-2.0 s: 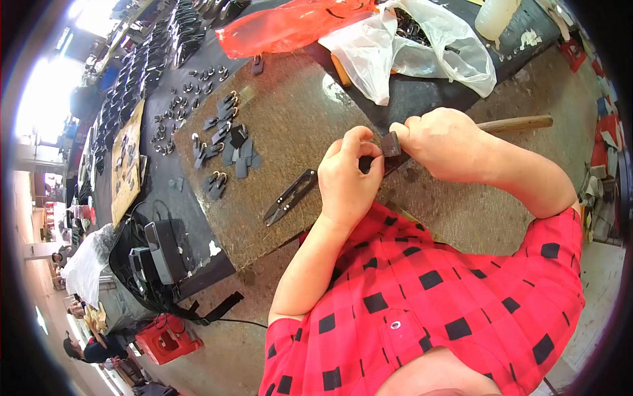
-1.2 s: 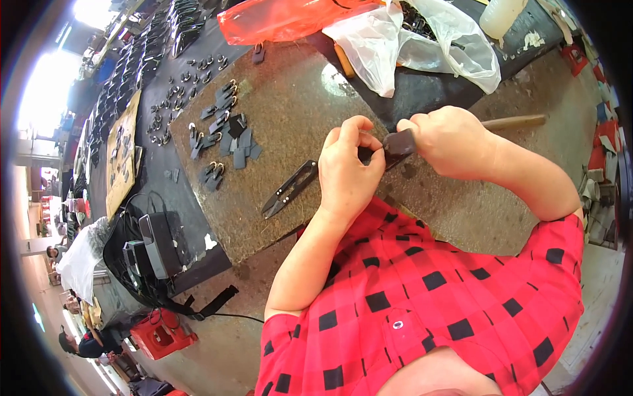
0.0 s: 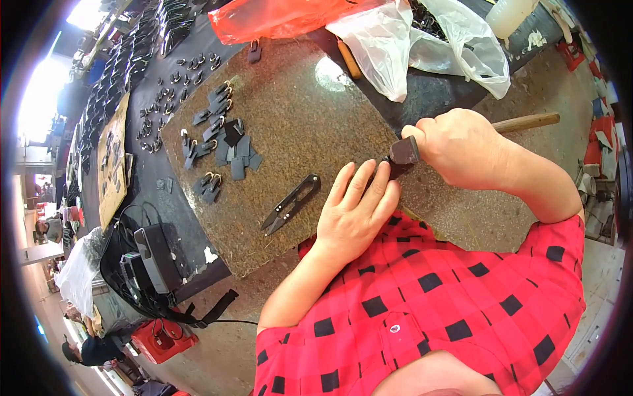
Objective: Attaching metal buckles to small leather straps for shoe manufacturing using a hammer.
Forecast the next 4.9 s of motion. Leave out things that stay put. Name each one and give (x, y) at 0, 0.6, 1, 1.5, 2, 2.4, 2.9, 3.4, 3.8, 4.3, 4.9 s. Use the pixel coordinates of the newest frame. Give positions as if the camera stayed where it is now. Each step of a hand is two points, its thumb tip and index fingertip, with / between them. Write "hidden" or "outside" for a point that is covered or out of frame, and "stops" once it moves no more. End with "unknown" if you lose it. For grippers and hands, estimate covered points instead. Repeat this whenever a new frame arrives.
hammer with wooden handle: (460, 136) (457, 132) (465, 127) (467, 140) (457, 126) (440, 93) (369, 120) (373, 112) stops
black leather strap with metal buckle: (388, 165) (388, 169) (393, 163) (391, 161) (400, 153) (404, 148) (339, 168) (331, 178) (336, 177) (395, 135) hidden
left hand: (385, 201)/(390, 183) (385, 199)/(388, 178) (387, 197)/(390, 176) (387, 198)/(389, 179) (384, 189)/(390, 172) (397, 158)/(396, 145) (335, 177)/(334, 164) (317, 187)/(302, 159) (324, 179)/(310, 158) (358, 176)/(341, 143) (237, 192)/(227, 183)
right hand: (430, 152)/(424, 141) (422, 151)/(416, 139) (426, 138)/(425, 128) (427, 147)/(422, 137) (435, 138)/(427, 119) (435, 120)/(425, 98) (348, 142)/(340, 127) (332, 192)/(325, 175) (335, 191)/(331, 175) (398, 139)/(400, 128) (336, 57)/(327, 52)

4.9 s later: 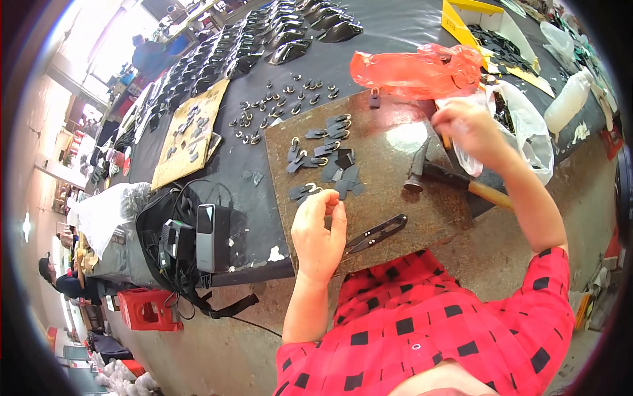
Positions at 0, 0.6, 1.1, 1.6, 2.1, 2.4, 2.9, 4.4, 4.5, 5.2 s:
small black leather strip: (344, 158) (346, 163) (359, 166) (383, 190) (359, 217) (362, 213) (364, 216) (371, 238) stops
metal buckle with black loop: (333, 92) (333, 92) (333, 92) (333, 92) (333, 92) (333, 92) (338, 91) (378, 223) (379, 223) (384, 225)
left hand: (340, 205)/(335, 195) (333, 198)/(326, 186) (349, 191)/(347, 162) (379, 206)/(374, 181) (365, 220)/(355, 216) (365, 217)/(368, 207) (362, 215)/(369, 206) (369, 241)/(370, 229) (368, 241)/(370, 230) (378, 241)/(381, 227)
right hand: (444, 128)/(439, 123) (356, 167)/(356, 157) (366, 168)/(361, 158) (394, 190)/(388, 179) (377, 188)/(378, 179) (388, 112)/(385, 105) (346, 89)/(342, 85) (386, 229)/(372, 216) (386, 229)/(374, 217) (387, 226)/(384, 224)

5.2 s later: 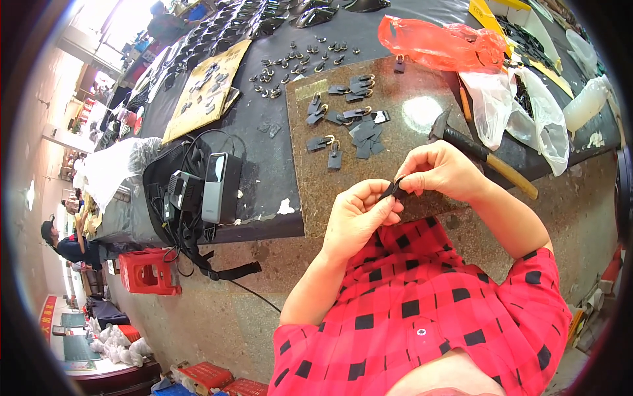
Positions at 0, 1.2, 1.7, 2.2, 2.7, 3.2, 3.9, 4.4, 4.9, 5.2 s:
small black leather strip: (389, 194) (383, 200) (402, 202) (407, 209) (405, 210) (405, 210) (480, 186) (474, 180) (475, 178) (474, 174)
metal buckle with black loop: (399, 184) (403, 190) (405, 197) hidden hidden hidden (498, 186) stops
left hand: (391, 200)/(395, 187) (394, 203)/(382, 174) (399, 208)/(393, 192) (405, 214)/(403, 199) (402, 210)/(399, 204) (400, 206)/(392, 196) (477, 187)/(484, 173) (470, 186)/(476, 169) (471, 184)/(476, 167) (469, 183)/(470, 158)
right hand: (402, 184)/(398, 183) (404, 195)/(401, 197) (407, 194)/(403, 206) (412, 192)/(404, 207) (409, 197)/(406, 209) (411, 204)/(406, 211) (486, 188)/(482, 184) (479, 189)/(480, 184) (481, 183)/(482, 179) (482, 151)/(470, 135)

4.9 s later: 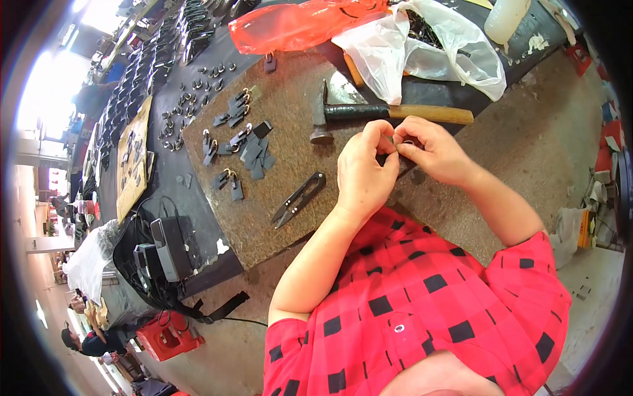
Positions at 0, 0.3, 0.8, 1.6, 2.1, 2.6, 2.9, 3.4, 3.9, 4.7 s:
hammer with wooden handle: (378, 112) (378, 111) (379, 99) (453, 130) (462, 140) (460, 144) (456, 138) (456, 133) stops
small black leather strip: (392, 145) (389, 141) (392, 140) (388, 150) (386, 154) (383, 158) (379, 161) (378, 165) (389, 160) (389, 156)
metal buckle with black loop: (408, 143) (407, 146) (408, 146) (406, 147) hidden hidden hidden hidden hidden (401, 159)
left hand: (390, 153)/(387, 133) (388, 152)/(377, 127) (388, 154)/(381, 134) (388, 153)/(381, 132) (386, 155)/(378, 134) (384, 156)/(378, 133) (384, 159)/(377, 136) (373, 173)/(372, 147) (382, 192)/(388, 173) (382, 193)/(387, 173)
right hand: (402, 147)/(402, 142) (385, 115)/(363, 103) (353, 108)/(348, 86) (440, 144)/(435, 132) (432, 147)/(428, 136) (429, 149)/(426, 142) (423, 147)/(419, 140) (420, 147)/(419, 140) (423, 147)/(420, 138) (422, 141)/(424, 132)

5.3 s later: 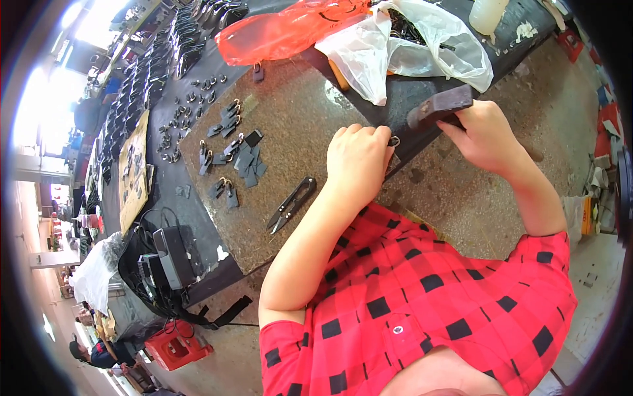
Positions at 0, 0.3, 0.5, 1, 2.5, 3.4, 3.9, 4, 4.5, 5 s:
hammer with wooden handle: (457, 114) (461, 122) (442, 130) (434, 140) (431, 124) (430, 135) (403, 117) (377, 107) (366, 117) (366, 117)
small black leather strip: (389, 144) (377, 136) (360, 146) (353, 159) (349, 164) (349, 165) (339, 163) (337, 164) (331, 184) (347, 198)
metal buckle with black loop: (395, 142) (381, 130) (364, 139) (347, 159) hidden hidden hidden (328, 171) (316, 191) (328, 201)
left hand: (390, 150)/(383, 141) (379, 142)/(371, 139) (369, 144)/(356, 145) (351, 161)/(341, 149) (351, 169)/(345, 159) (350, 168)/(345, 164) (338, 172)/(332, 166) (328, 177)/(321, 170) (322, 197)/(305, 176) (324, 203)/(317, 187)
right hand: (443, 126)/(440, 110) (445, 136)/(442, 122) (427, 145)/(422, 128) (406, 149)/(399, 139) (397, 134)/(388, 125) (393, 146)/(384, 137) (373, 133)/(360, 114) (356, 131)/(346, 112) (336, 196)/(323, 177) (338, 212)/(336, 200)

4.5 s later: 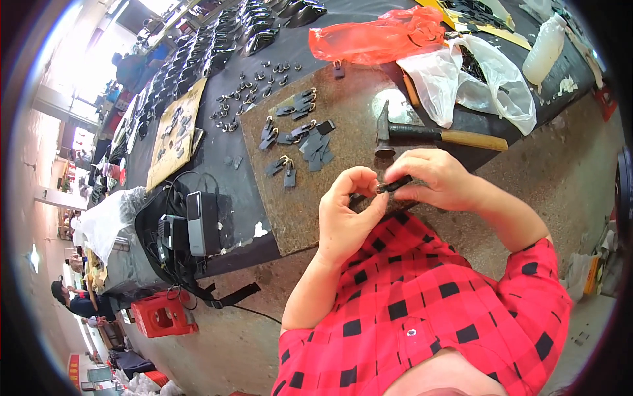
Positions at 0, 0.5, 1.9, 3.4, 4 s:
hammer with wooden handle: (430, 135) (430, 135) (430, 135) (437, 125) (493, 158)
small black leather strip: (396, 184) (408, 199) (399, 203) (423, 175) (427, 173)
metal buckle with black loop: (381, 188) (391, 198) hidden hidden hidden
left hand: (383, 195)/(373, 173) (388, 200)/(383, 183) (392, 212)/(382, 194) (421, 179)/(419, 172) (423, 180)/(422, 174)
right hand: (398, 196)/(392, 176) (397, 210)/(399, 199) (400, 206)/(390, 194) (410, 130)/(409, 110) (462, 167)/(455, 154)

